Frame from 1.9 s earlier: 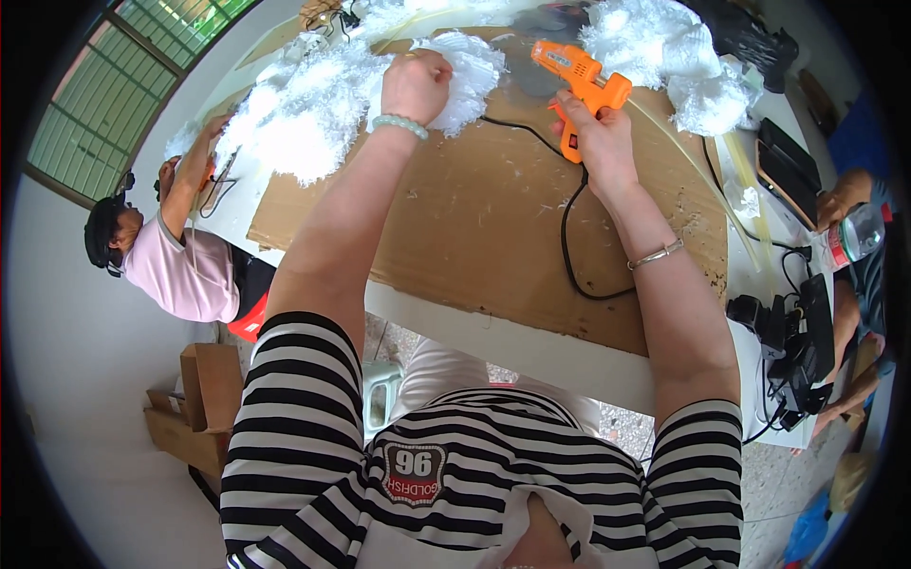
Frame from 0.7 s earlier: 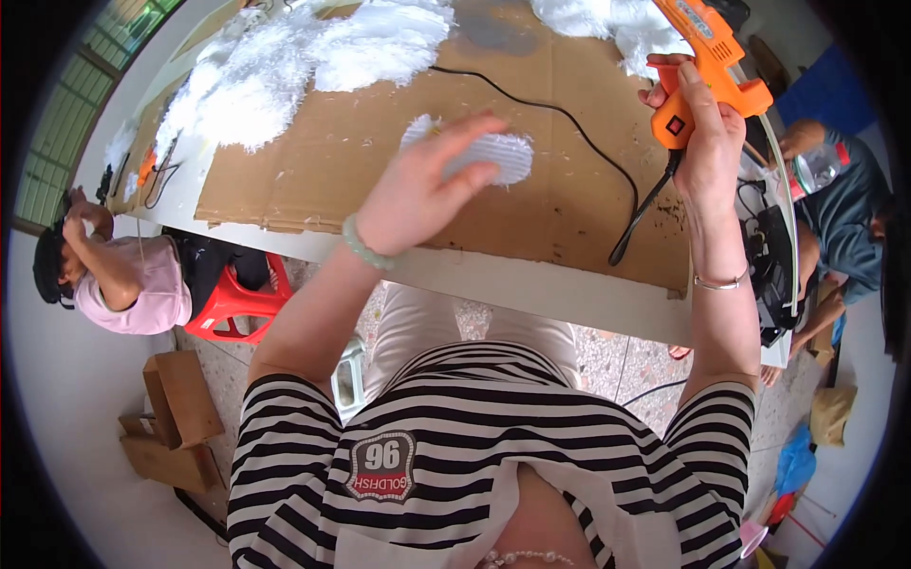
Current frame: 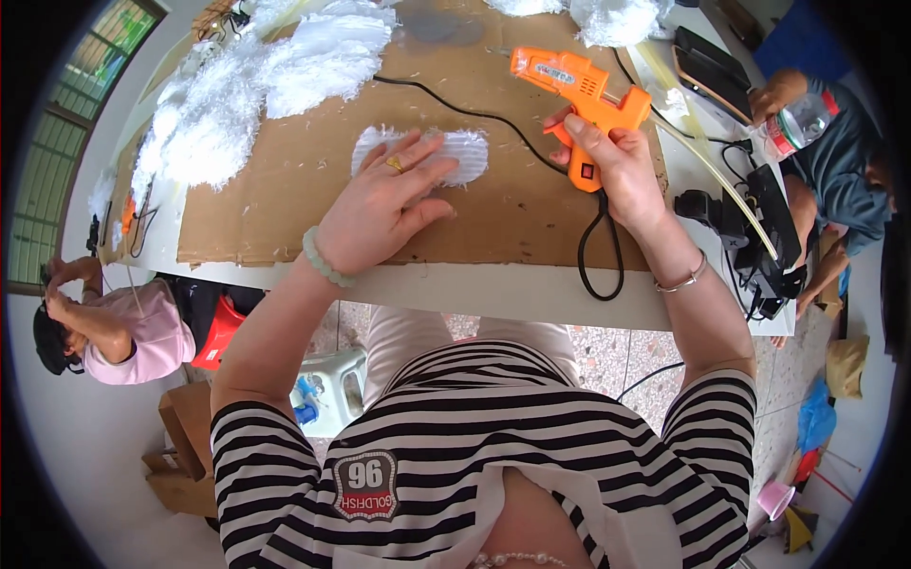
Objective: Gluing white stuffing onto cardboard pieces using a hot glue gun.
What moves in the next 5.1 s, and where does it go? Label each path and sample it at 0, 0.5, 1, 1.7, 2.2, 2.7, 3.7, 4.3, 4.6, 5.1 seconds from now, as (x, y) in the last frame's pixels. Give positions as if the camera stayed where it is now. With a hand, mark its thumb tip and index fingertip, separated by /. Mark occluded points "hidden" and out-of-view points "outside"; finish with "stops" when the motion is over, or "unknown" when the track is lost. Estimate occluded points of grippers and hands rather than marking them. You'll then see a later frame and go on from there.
orange hot glue gun: (587, 102) (564, 99) (584, 93) (601, 90) (598, 87) (595, 97) (598, 90) (596, 94) (603, 89) (618, 67)
clear plastic cutout: hidden hidden hidden hidden hidden (421, 16) (458, 71) (469, 80) (470, 60) (529, 89)
left hand: (441, 204)/(447, 167) (401, 185)/(407, 160) (392, 139)/(392, 107) (440, 36)/(438, 33) outside outside (461, 59)/(456, 60) (459, 78)/(466, 64) (459, 56)/(463, 49) (501, 92)/(519, 75)
right hand: (575, 118)/(561, 111) (556, 124)/(535, 115) (582, 115)/(553, 115) (607, 97)/(581, 104) (602, 93)/(578, 98) (593, 107)/(570, 110) (594, 101)/(570, 106) (589, 101)/(566, 107) (596, 98)/(572, 102) (582, 87)/(582, 73)

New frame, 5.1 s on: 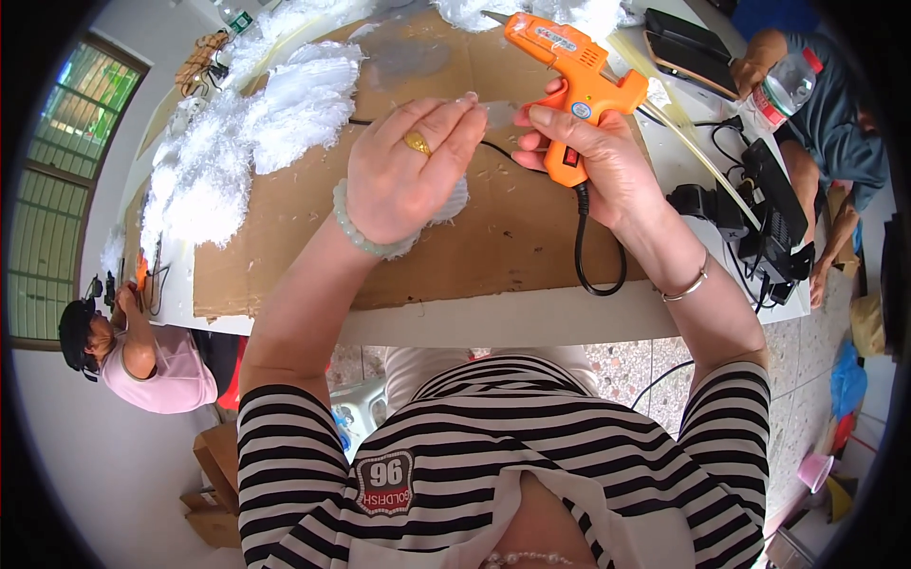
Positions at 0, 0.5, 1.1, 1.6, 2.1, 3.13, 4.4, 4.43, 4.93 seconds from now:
orange hot glue gun: (576, 78) (575, 77) (564, 56) (608, 53) (603, 59) (590, 63) (569, 75) (571, 75) (593, 66)
clear plastic cutout: (497, 115) (503, 127) (480, 225) (480, 225) (480, 225) (482, 217) (471, 138) (472, 138) (485, 118)
clear plastic cutout: hidden hidden (495, 95) (344, 79) (426, 59) hidden hidden hidden hidden
left hand: (462, 130)/(474, 111) (483, 153)/(490, 129) (466, 108)/(472, 92) (326, 80)/(336, 51) (412, 55)/(426, 45) (475, 204)/(481, 173) (412, 94)/(414, 81) (411, 91)/(414, 78) (371, 30)/(358, 28)
right hand: (541, 109)/(542, 91) (542, 128)/(540, 95) (514, 105)/(524, 72) (561, 79)/(562, 59) (558, 86)/(559, 67) (554, 95)/(559, 75) (534, 105)/(540, 80) (533, 108)/(539, 80) (549, 102)/(558, 72)

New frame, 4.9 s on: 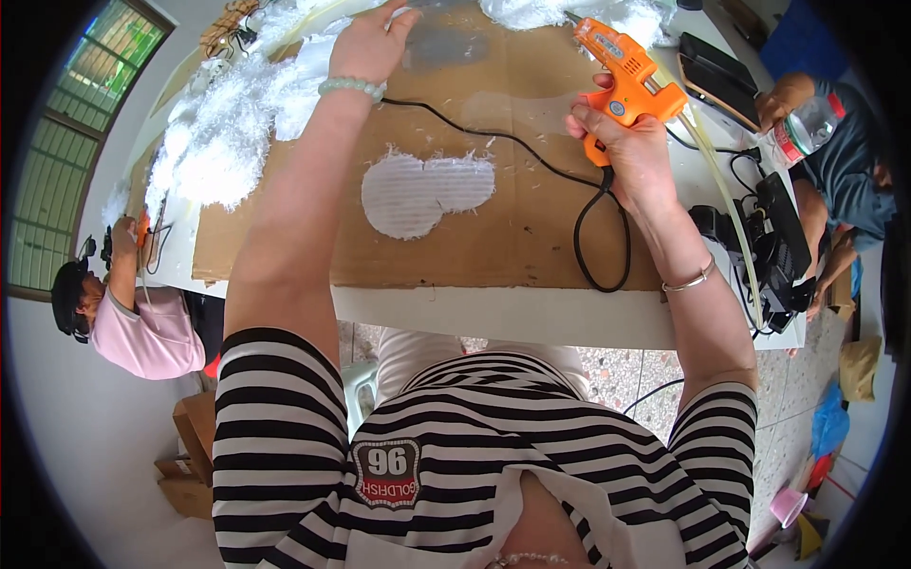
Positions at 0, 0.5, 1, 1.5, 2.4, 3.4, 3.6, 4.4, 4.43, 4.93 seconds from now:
orange hot glue gun: (629, 80) (613, 86) (620, 88) (615, 94) (484, 117) (494, 116) (490, 116) (492, 116) (493, 115) (554, 72)
clear plastic cutout: (518, 114) (465, 150) (431, 183) (437, 184) (429, 184) (428, 182) (425, 182) (420, 182) (421, 181) (433, 176)
left hand: (415, 13)/(402, 10) (423, 124)/(436, 104) (380, 168)/(383, 152) (387, 166)/(388, 153) (394, 175)/(387, 156) (390, 170)/(379, 148) (380, 165)/(370, 152) (452, 275)/(435, 228) (453, 275)/(435, 229) (444, 241)/(440, 215)
right hand: (582, 108)/(594, 81) (571, 111)/(581, 84) (576, 114)/(580, 84) (569, 123)/(575, 89) (459, 158)/(455, 124) (467, 160)/(466, 128) (465, 160)/(463, 127) (470, 161)/(468, 129) (470, 162)/(469, 129) (506, 106)/(507, 71)

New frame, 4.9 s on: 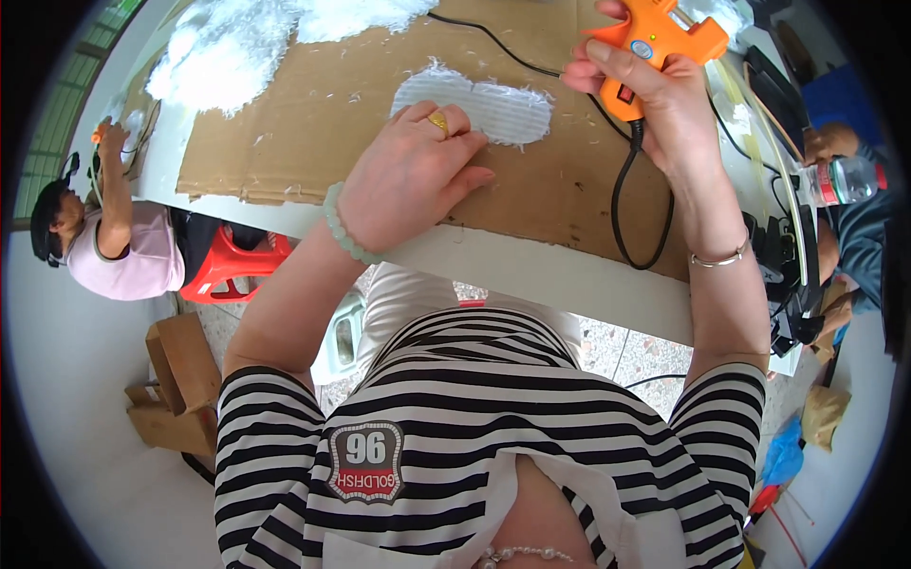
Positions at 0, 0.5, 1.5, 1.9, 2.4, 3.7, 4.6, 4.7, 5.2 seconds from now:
orange hot glue gun: (652, 36) (666, 60) (626, 133) (627, 128) (619, 120) (569, 93) (584, 92) (573, 89) (544, 71)
left hand: (480, 179)/(483, 149) (482, 178)/(490, 134) (482, 179)/(482, 140) (481, 177)/(481, 143) (482, 175)/(476, 149) (484, 171)/(463, 161) stops
right hand: (592, 51)/(597, 18) (621, 99)/(613, 54) (621, 171)/(615, 160) (624, 163)/(624, 157) (616, 157)/(619, 138) (578, 130)/(587, 108) (597, 131)/(605, 110) (585, 128)/(593, 107) (557, 111)/(564, 90)

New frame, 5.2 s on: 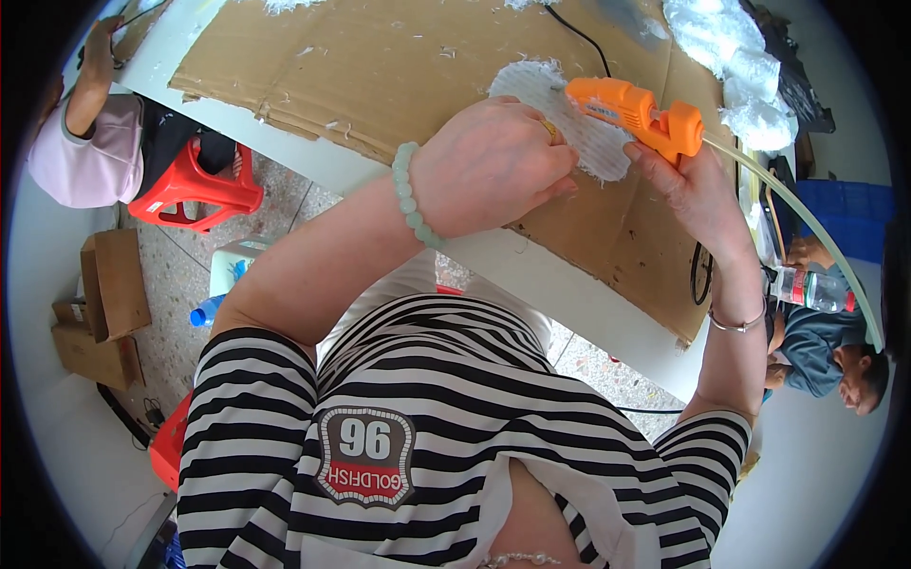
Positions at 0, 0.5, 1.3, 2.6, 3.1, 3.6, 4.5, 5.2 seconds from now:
orange hot glue gun: (636, 114) (648, 131) (644, 122) (618, 96) (640, 107) (660, 130) (654, 91) (639, 82)
right hand: (635, 155)/(643, 137) (646, 166)/(656, 151) (646, 157)/(650, 142) (619, 134)/(629, 114) (639, 140)/(650, 128) (666, 165)/(670, 150) (632, 118)/(632, 105) (620, 119)/(618, 105)

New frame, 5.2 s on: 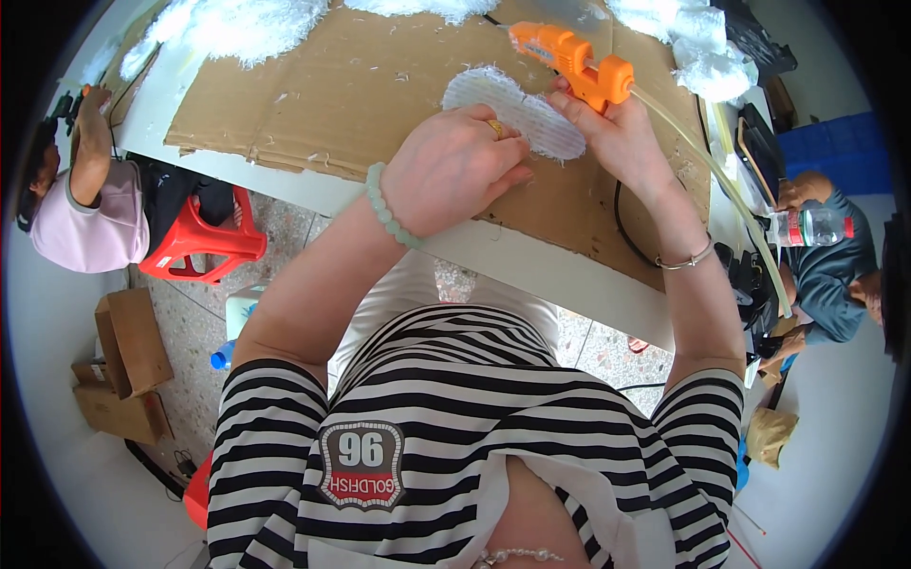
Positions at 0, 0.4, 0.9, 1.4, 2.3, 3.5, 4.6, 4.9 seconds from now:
orange hot glue gun: (574, 63) (615, 69) (603, 92) (569, 81) (539, 56) (519, 31) (569, 85) (567, 83)
right hand: (564, 101)/(561, 89) (592, 106)/(588, 89) (590, 133)/(589, 112) (556, 123)/(553, 102) (529, 98)/(527, 84) (504, 77)/(502, 64) (572, 123)/(571, 110) (571, 121)/(572, 103)

